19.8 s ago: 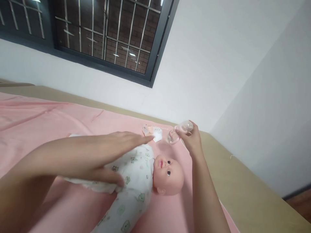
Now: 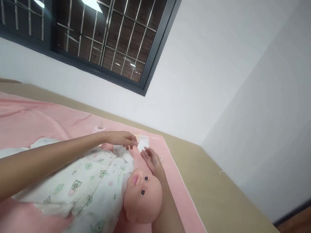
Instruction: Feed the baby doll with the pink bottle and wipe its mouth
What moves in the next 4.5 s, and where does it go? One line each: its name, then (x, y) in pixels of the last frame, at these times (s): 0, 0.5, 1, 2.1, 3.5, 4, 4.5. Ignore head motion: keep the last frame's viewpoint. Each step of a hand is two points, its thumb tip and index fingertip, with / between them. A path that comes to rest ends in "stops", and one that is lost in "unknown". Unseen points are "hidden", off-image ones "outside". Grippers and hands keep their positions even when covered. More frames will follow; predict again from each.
baby doll in white patterned pajamas: (83, 183) (87, 177) (82, 185) (84, 189) (84, 195) (84, 198) (83, 193)
white tissue: (143, 144) (133, 143) (126, 158) (126, 173) (132, 177) (134, 175) (127, 173)
left hand: (140, 145)/(136, 149) (137, 147)/(137, 140) (131, 163)/(131, 163) (124, 175)/(134, 180) (121, 174)/(142, 184) (123, 170)/(141, 180) (122, 171)/(135, 177)
right hand: (149, 148)/(147, 149) (148, 144)/(140, 144) (146, 150)/(141, 149) stops

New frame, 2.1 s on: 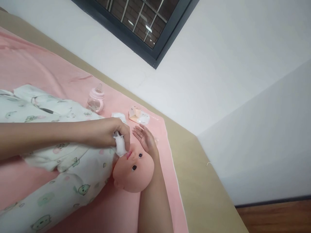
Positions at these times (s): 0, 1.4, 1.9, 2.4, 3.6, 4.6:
baby doll in white patterned pajamas: (75, 149) (75, 154) (75, 156) (74, 152) (75, 155) (75, 157)
white tissue: (120, 145) (125, 151) (127, 149) (120, 145) (124, 145) (127, 150)
left hand: (117, 147)/(127, 153) (114, 145)/(135, 160) (117, 142)/(134, 156) (115, 142)/(128, 152) (111, 139)/(128, 152) (116, 143)/(133, 156)

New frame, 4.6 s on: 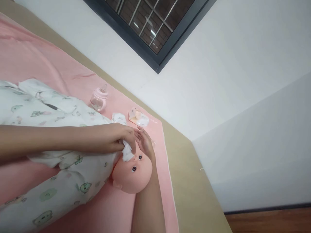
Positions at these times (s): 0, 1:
baby doll in white patterned pajamas: (73, 154) (71, 139)
white tissue: (127, 151) (136, 124)
left hand: (119, 143)/(133, 158) (129, 116)/(134, 105)

